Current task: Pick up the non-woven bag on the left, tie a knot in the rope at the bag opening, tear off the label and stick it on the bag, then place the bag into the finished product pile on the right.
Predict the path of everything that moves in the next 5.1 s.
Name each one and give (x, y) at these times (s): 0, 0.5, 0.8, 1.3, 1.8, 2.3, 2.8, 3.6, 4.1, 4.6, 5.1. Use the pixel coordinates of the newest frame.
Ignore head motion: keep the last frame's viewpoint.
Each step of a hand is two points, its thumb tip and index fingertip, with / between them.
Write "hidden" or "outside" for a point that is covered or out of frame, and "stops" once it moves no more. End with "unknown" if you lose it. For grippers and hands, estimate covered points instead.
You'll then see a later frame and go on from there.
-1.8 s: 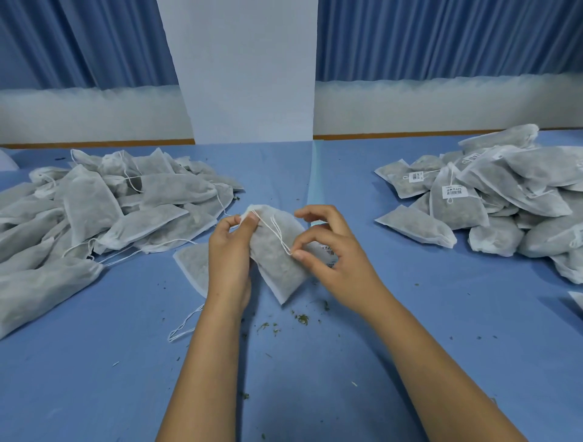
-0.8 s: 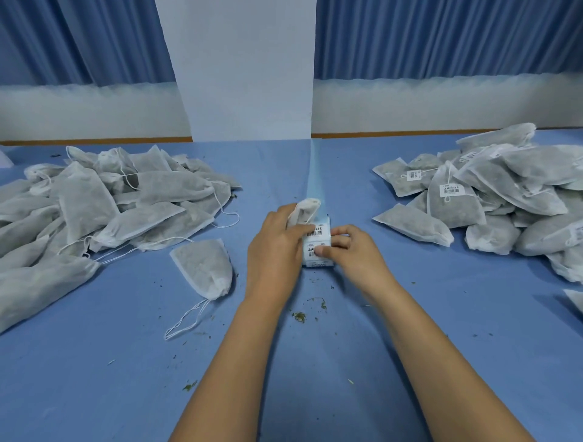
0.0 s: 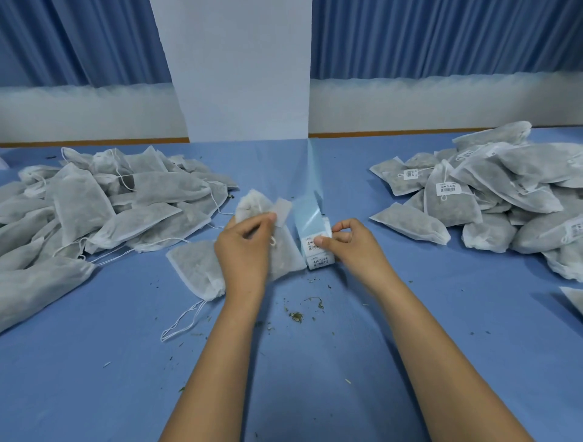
white non-woven drawstring bag: (271, 237) (284, 224) (286, 221) (289, 228) (296, 236) (300, 235) (299, 249) (375, 228) (389, 181) stops
white non-woven drawstring bag: (198, 268) (198, 268) (198, 268) (198, 268) (198, 268) (198, 268) (198, 268) (198, 268) (198, 268) (198, 268) (221, 228)
white barcode label: (281, 211) (314, 227) (318, 230) (316, 213) (299, 230) (304, 232) (294, 237) (394, 212) (378, 184) stops
left hand: (271, 216)/(276, 211) (303, 224)/(296, 217) (311, 232)/(296, 206) (280, 221)/(293, 197) (305, 235)/(306, 196) (301, 231)/(303, 196) (298, 223)/(299, 196) (385, 214)/(364, 203) (430, 190)/(397, 187) (339, 225)/(346, 213) (224, 237)/(215, 216)
right hand: (313, 237)/(332, 233) (329, 206)/(326, 238) (325, 224)/(327, 238) (327, 215)/(325, 225) (301, 227)/(302, 236) (301, 226)/(311, 239) (302, 228)/(308, 232) (405, 224)/(394, 228) (464, 206)/(458, 200) (331, 239)/(328, 240) (226, 264)/(217, 270)

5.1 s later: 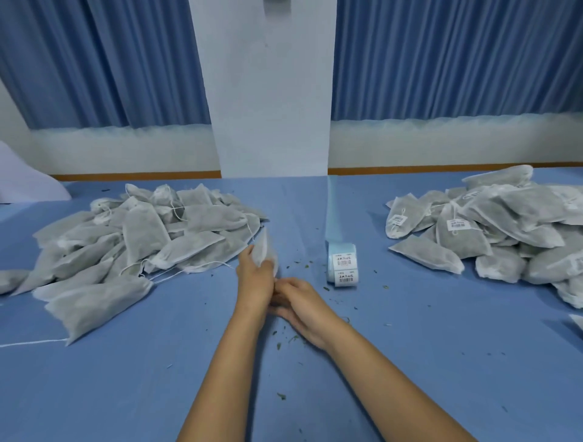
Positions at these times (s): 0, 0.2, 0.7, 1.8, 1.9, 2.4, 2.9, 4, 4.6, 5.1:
white non-woven drawstring bag: (264, 253) (274, 239) hidden (274, 261) (273, 261) (272, 262) (276, 269) (272, 263) (295, 267) (303, 261)
left hand: (265, 261)/(257, 243) (276, 245)/(265, 226) (290, 248)/(294, 243) (320, 273)/(325, 273) (324, 274)/(329, 275) (317, 261)/(324, 259) (318, 266)/(326, 276) (318, 285)/(317, 284) (269, 236)/(274, 241) (310, 251)/(277, 217)
right hand: (268, 284)/(259, 289) (278, 292)/(273, 302) (309, 271)/(303, 281) (329, 261)/(327, 266) (329, 260)/(327, 264) (318, 267)/(319, 275) (324, 263)/(324, 266) (357, 242)/(352, 247) (319, 259)/(318, 262) (318, 266)/(317, 270)

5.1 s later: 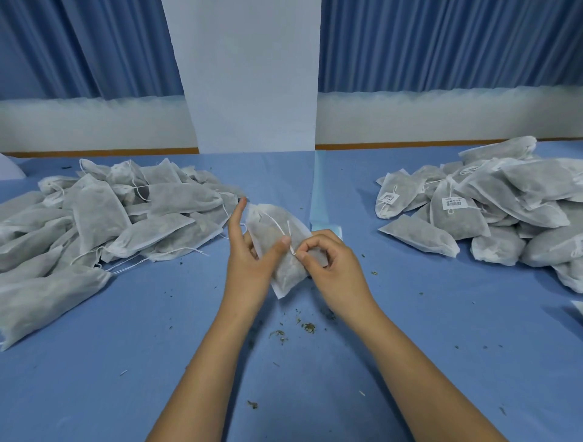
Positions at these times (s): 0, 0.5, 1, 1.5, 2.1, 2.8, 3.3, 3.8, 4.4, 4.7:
white non-woven drawstring bag: (278, 248) (295, 219) (305, 221) (292, 222) (269, 217) (279, 219) (288, 227) (302, 235) (307, 235) (308, 240)
blue roll of barcode labels: (326, 237) (325, 250) stops
white barcode label: (328, 246) (328, 246) (327, 240) (322, 242) (305, 227) (323, 240) (310, 236) (306, 243) stops
left hand: (288, 236)/(248, 196) (298, 243)/(312, 241) (318, 250)/(318, 237) (310, 241)/(311, 239) (292, 223)/(292, 215) (312, 241)/(304, 215) (299, 241)/(310, 218) (312, 255)/(316, 211) (308, 245)/(309, 204) (306, 229)/(292, 205)
right hand: (297, 253)/(296, 258) (327, 263)/(333, 247) (322, 252)/(333, 246) (321, 259)/(331, 249) (338, 232)/(349, 233) (331, 236)/(333, 227) (315, 239)/(323, 224) (310, 243)/(321, 228) (308, 243)/(327, 228) (310, 238)/(319, 233)

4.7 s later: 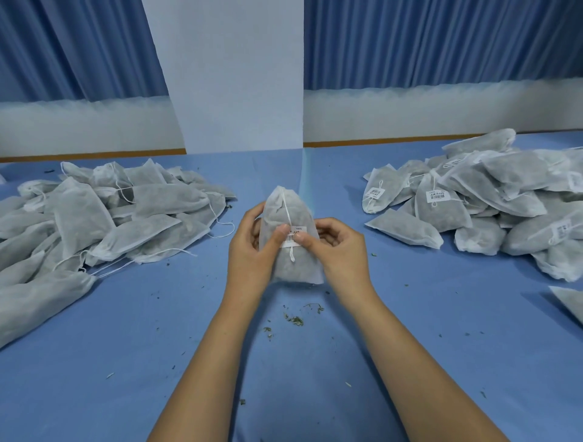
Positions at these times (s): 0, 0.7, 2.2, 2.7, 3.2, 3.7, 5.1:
white non-woven drawstring bag: (291, 236) (417, 198) (425, 194) stops
white non-woven drawstring bag: hidden hidden (227, 236) (259, 209) (233, 247) (265, 264) (276, 265)
white barcode label: (292, 237) (424, 187) stops
left hand: (289, 226)/(275, 202) (388, 189)/(350, 181) (216, 236)/(192, 246) (251, 196)/(259, 192) (289, 226)/(292, 219) (294, 242)/(292, 246) (296, 233)/(299, 236)
right hand: (294, 234)/(303, 229) (413, 211)/(405, 209) (232, 266)/(235, 259) (263, 263)/(257, 242) (296, 241)/(292, 250) (329, 225)/(324, 227) (304, 237)/(303, 240)

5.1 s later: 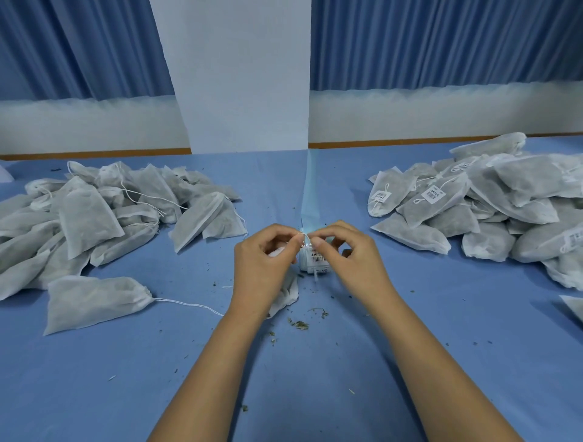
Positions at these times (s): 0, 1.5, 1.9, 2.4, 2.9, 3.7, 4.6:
white non-woven drawstring bag: (281, 269) (279, 275) (263, 258) (263, 248) (274, 225) (306, 233) (274, 218)
blue roll of barcode labels: (315, 253) (315, 253) (315, 253) (315, 253) (315, 253) (322, 257) (331, 250)
white barcode label: hidden hidden hidden hidden hidden (319, 244) (305, 229)
left hand: (301, 237)/(304, 240) (304, 251)/(306, 252) (273, 228)/(293, 235) (248, 209)/(272, 195) (275, 227)/(271, 210) (317, 255)/(317, 236) (295, 226)/(288, 207)
right hand: (309, 241)/(308, 244) (348, 222)/(342, 228) (351, 216)/(348, 221) (282, 265)/(281, 267) (306, 247)/(313, 234) (324, 247)/(331, 242) (335, 232)/(349, 239)

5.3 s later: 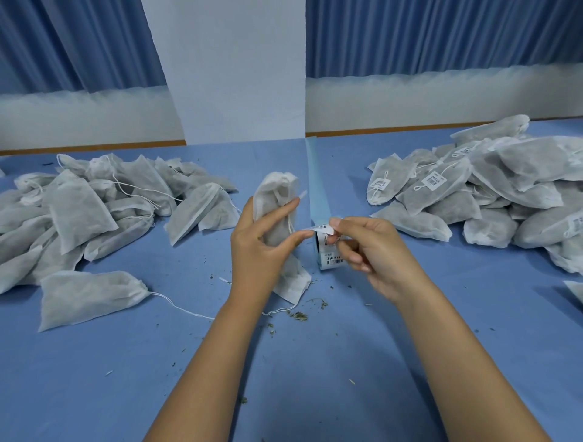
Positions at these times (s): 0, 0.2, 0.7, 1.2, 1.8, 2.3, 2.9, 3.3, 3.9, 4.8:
white non-woven drawstring bag: (275, 210) (277, 207) (288, 222) (298, 221) (293, 224) (306, 236) (413, 245) (495, 229) stops
white non-woven drawstring bag: (290, 280) (290, 280) (290, 280) (290, 280) (290, 280) (290, 280) (290, 280) (290, 280) (283, 275) (254, 259)
white barcode label: (323, 230) (324, 228) (309, 218) (310, 228) (301, 225) (310, 228) (420, 240) (504, 223) stops
left hand: (315, 229)/(298, 196) (316, 229)/(301, 194) (301, 229)/(302, 194) (309, 239)/(312, 195) (301, 220)/(304, 194) (321, 232)/(313, 190) (418, 228)/(380, 194) (433, 241)/(425, 205) (274, 271)/(283, 256) (276, 250)/(289, 254)
right hand: (331, 220)/(333, 239) (331, 217)/(336, 239) (322, 219)/(329, 227) (312, 226)/(323, 236) (310, 224)/(325, 219) (316, 219)/(316, 229) (428, 257)/(414, 257) (475, 240)/(456, 241) (295, 272)/(302, 283) (309, 244)/(306, 252)

